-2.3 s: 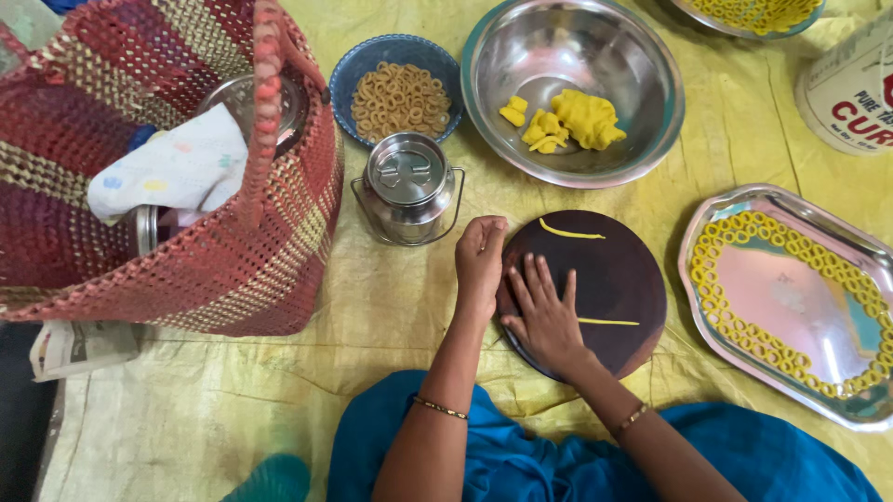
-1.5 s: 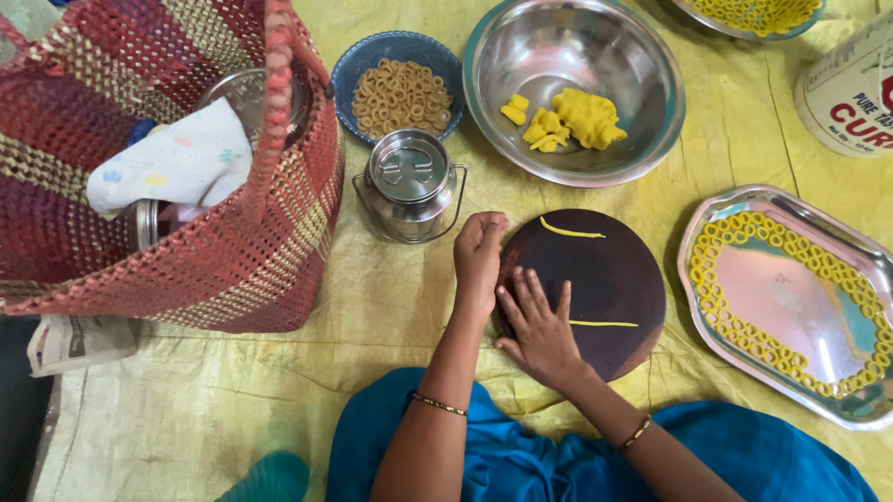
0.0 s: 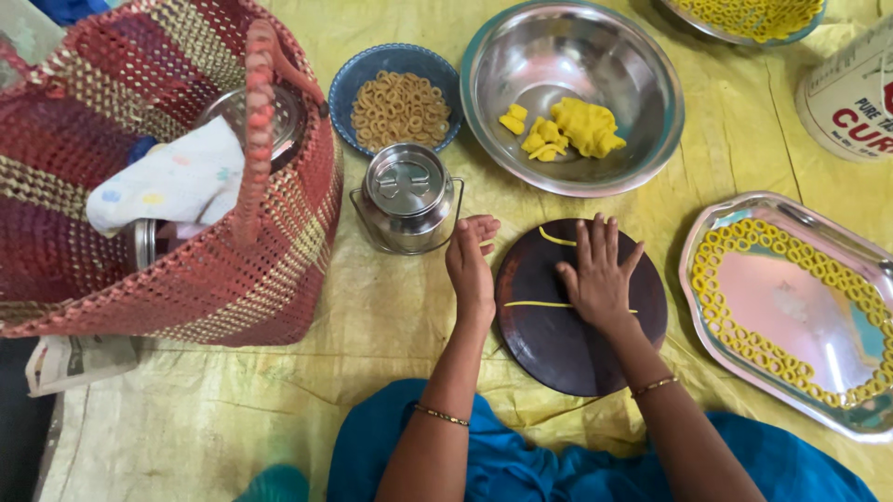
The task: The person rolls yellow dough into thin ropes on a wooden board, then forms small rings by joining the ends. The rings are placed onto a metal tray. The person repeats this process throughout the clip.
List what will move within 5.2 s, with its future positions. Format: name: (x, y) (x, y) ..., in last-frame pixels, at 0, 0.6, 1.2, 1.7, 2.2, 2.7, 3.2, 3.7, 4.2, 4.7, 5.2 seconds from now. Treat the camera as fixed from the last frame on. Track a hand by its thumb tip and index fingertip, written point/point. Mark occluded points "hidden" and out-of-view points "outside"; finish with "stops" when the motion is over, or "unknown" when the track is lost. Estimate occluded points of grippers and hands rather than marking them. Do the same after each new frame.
long thin yellow dough rope: (561, 305) (584, 323) (588, 310) (571, 330) (580, 296) (593, 329) (560, 300) (553, 332) (567, 301) (563, 331) (572, 294)
left hand: (462, 223)/(490, 220) (461, 222)/(491, 220) (460, 222)/(488, 219) (461, 224)/(488, 219) (460, 221)/(488, 218) (461, 223)/(489, 220) (466, 221)/(493, 221) (467, 223)/(493, 223) (464, 223)/(490, 222) (469, 226)/(493, 224) (498, 224)/(504, 225)
right hand: (558, 263)/(583, 222) (504, 325)/(510, 273) (493, 269)/(504, 224) (483, 337)/(492, 288) (499, 267)/(512, 221) (513, 339)/(529, 289) (553, 250)/(575, 210) (541, 342)/(552, 293) (587, 250)/(612, 212) (576, 343)/(590, 294) (627, 233)/(650, 202)

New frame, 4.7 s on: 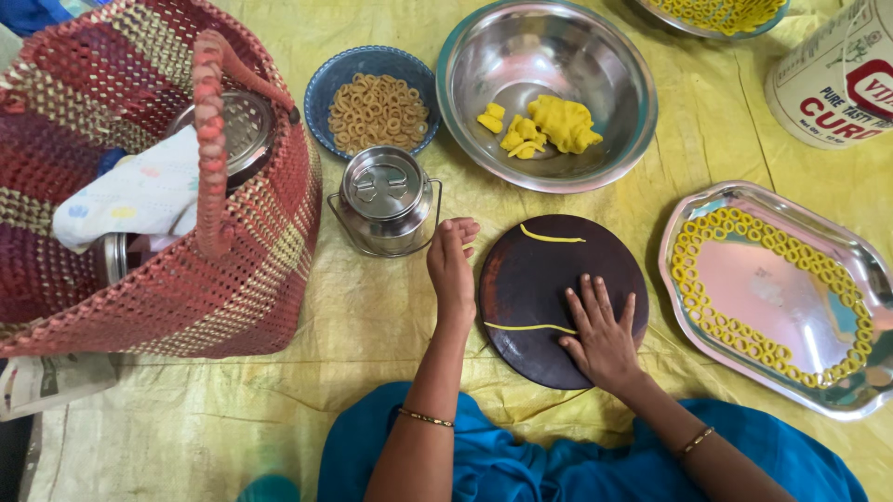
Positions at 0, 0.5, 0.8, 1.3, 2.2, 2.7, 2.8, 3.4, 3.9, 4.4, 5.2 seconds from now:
long thin yellow dough rope: (547, 326) (554, 290) (554, 290) (554, 290) (590, 298) (592, 292) (594, 291) (535, 300) (534, 301) (528, 299) (527, 301)
small yellow dough ring: hidden hidden hidden hidden hidden hidden hidden (620, 294) (617, 297) (610, 300) (605, 305)
left hand: (446, 226)/(470, 223) (475, 223)/(481, 224) (501, 236)/(497, 237) (483, 273)/(466, 242) (595, 296)/(593, 290) (604, 291)/(601, 274) (604, 289)/(603, 273) (616, 296)/(625, 282) (622, 299)/(624, 280) (603, 289)/(606, 280) (605, 300)/(603, 285)
right hand: (559, 338)/(571, 289) (606, 226)/(627, 195) (683, 304)/(688, 304) (655, 370)/(664, 345) (630, 299)/(630, 294) (632, 297)/(638, 286) (628, 299)/(634, 288) (627, 303)/(631, 279) (628, 295)/(635, 281) (633, 294)/(636, 279) (621, 298)/(615, 291)

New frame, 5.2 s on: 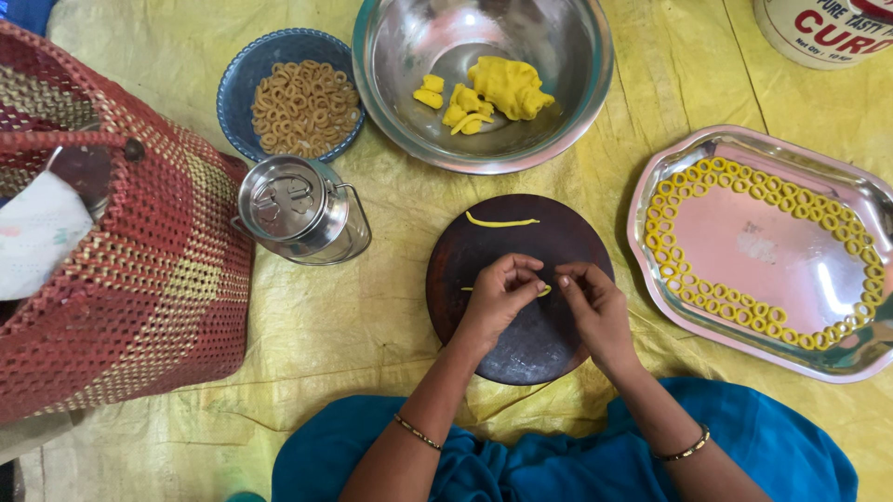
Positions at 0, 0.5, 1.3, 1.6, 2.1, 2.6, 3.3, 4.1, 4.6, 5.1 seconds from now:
long thin yellow dough rope: (469, 289) (470, 289) (471, 291) (472, 289) (536, 302) (477, 291) (548, 299) (517, 263) stops
small yellow dough ring: (544, 290) (545, 286) (540, 295) (543, 303) (551, 303) (556, 300) (580, 275) (547, 287) stops
left hand: (544, 285)/(542, 268) (539, 283)/(538, 269) (540, 291)/(534, 271) (542, 294)/(536, 272) (531, 292)/(528, 277) (549, 303)/(552, 279) (528, 277)/(528, 254) (549, 292)/(549, 276) (550, 292)/(547, 286) (550, 299)/(551, 278)
right hand: (562, 281)/(558, 271) (549, 292)/(544, 273) (548, 298)/(541, 285) (545, 303)/(538, 290) (553, 305)/(546, 295) (560, 299)/(551, 290) (588, 276)/(581, 266) (557, 294)/(556, 260) (559, 299)/(561, 261) (565, 293)/(566, 261)

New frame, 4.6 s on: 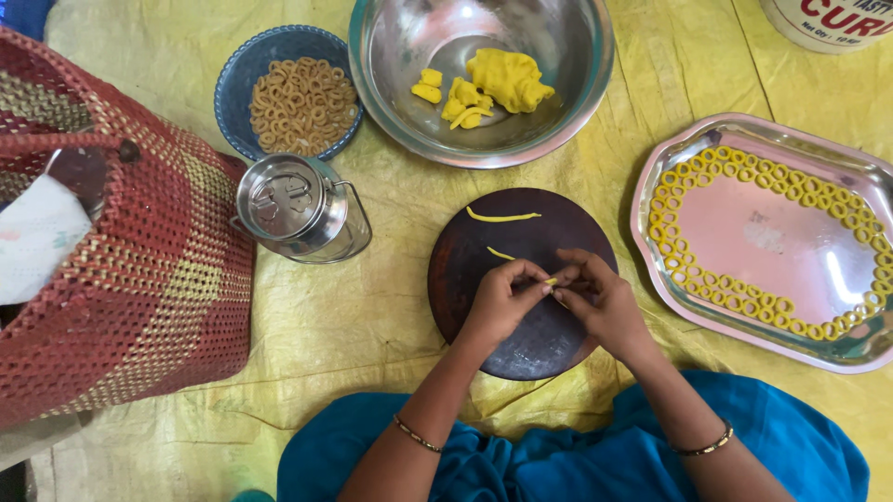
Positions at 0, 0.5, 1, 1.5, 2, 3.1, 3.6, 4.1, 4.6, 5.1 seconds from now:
left hand: (552, 286)/(549, 281) (552, 294)/(553, 272) (550, 285)/(550, 280) (550, 289)/(557, 281) (563, 302)/(564, 294) (543, 279)/(547, 274) (541, 279)/(545, 267) (546, 286)/(547, 267) (553, 289)/(552, 283) (549, 283)/(554, 282)
right hand: (561, 294)/(563, 255) (567, 288)/(568, 255) (564, 288)/(567, 256) (572, 279)/(571, 257) (570, 280)/(568, 262) (578, 272)/(578, 254) (588, 263)/(575, 256) (559, 286)/(561, 273) (564, 284)/(565, 266) (566, 281)/(566, 263)

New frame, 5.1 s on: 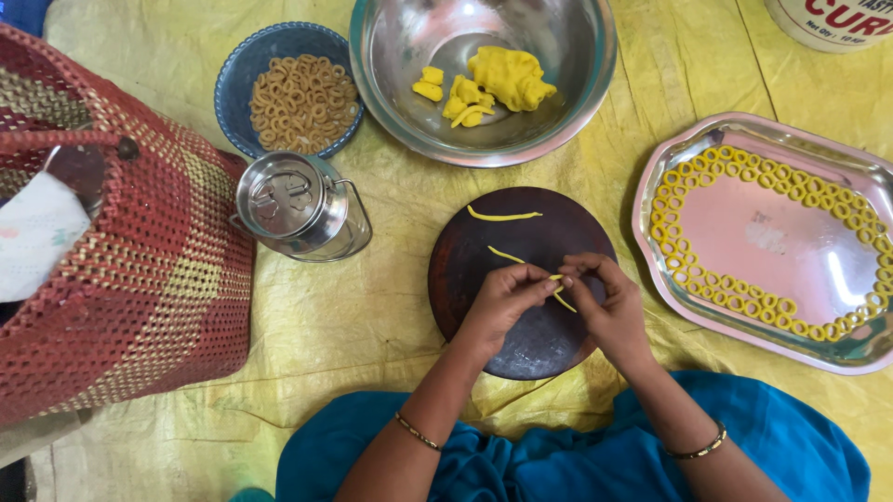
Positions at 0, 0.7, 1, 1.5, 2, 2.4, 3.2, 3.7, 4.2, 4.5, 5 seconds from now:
small yellow dough ring: (557, 278) (546, 272) (546, 272) (543, 265) (547, 275) (541, 282) (567, 268) (757, 243) hidden hidden hidden
left hand: (552, 283)/(557, 282) (536, 272)/(545, 271) (539, 272)/(547, 268) (541, 275)/(548, 268) (541, 271)/(551, 270) (539, 269)/(547, 277) (560, 280)/(561, 274) (556, 284)/(554, 275) (550, 282)/(555, 273) (552, 283)/(556, 274) (556, 289)/(560, 279)
right hand: (569, 281)/(569, 264) (575, 276)/(574, 257) (572, 276)/(570, 260) (572, 275)/(569, 261) (572, 276)/(568, 260) (571, 277)/(575, 250) (575, 278)/(577, 253) (768, 246)/(768, 234) (836, 320)/(834, 310) (833, 320)/(830, 311) (837, 322)/(825, 304)

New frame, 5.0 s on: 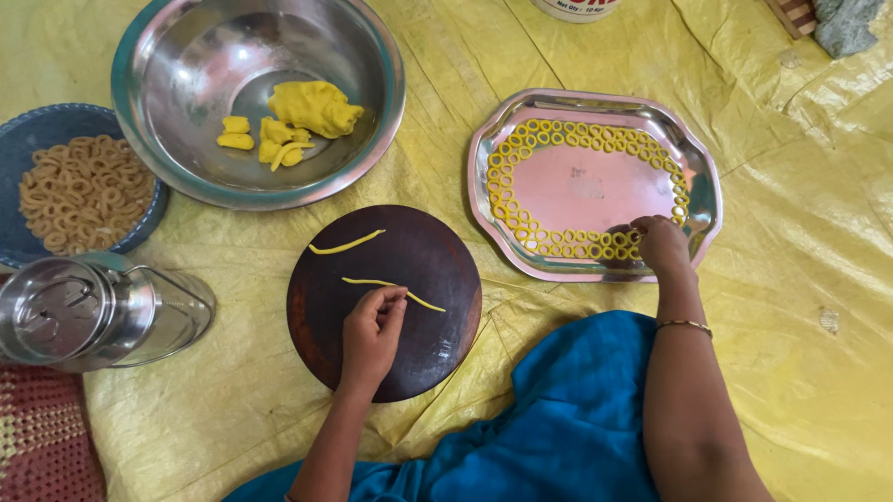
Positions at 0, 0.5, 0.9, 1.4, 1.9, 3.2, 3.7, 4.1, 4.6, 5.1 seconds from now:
metal tray with dough rings: (594, 185) (594, 185) (594, 185) (592, 180) (590, 168) (570, 180) stops
right hand: (646, 234)/(634, 224) (647, 231)/(636, 226) (610, 236)/(614, 230) (542, 266)/(542, 255) (585, 248)/(583, 245) (511, 181)/(509, 178) (504, 186)/(506, 182) (513, 178)/(519, 176) (511, 186)/(508, 183) (513, 186)/(503, 187)

